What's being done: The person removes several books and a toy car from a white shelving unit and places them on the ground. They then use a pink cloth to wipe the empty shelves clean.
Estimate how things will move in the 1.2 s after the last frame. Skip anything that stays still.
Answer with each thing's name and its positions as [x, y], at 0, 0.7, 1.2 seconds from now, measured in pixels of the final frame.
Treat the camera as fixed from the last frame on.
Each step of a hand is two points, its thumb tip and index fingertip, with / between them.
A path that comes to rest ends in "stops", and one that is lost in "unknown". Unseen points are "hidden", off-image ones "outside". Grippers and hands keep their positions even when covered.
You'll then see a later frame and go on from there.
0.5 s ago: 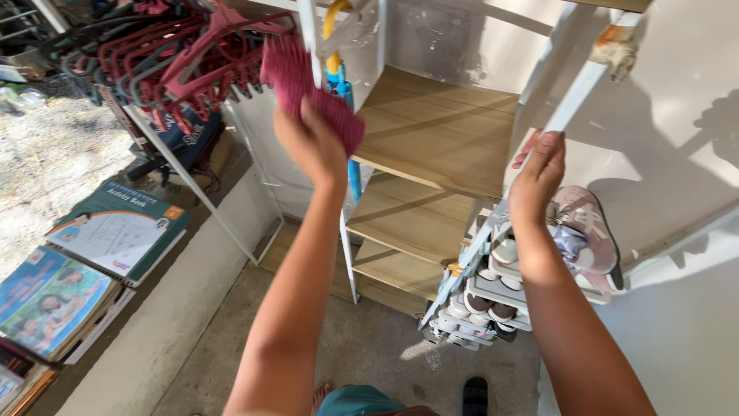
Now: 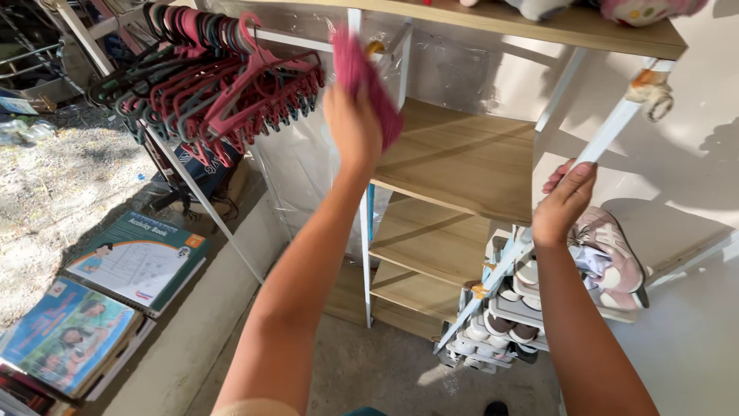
pink cloth: [367, 81] [370, 71] [401, 37]
left hand: [361, 88]/[358, 84] [365, 61]/[367, 43] [417, 9]/outside
right hand: [587, 168]/[565, 172] [351, 118]/[359, 108] [355, 115]/[357, 108]

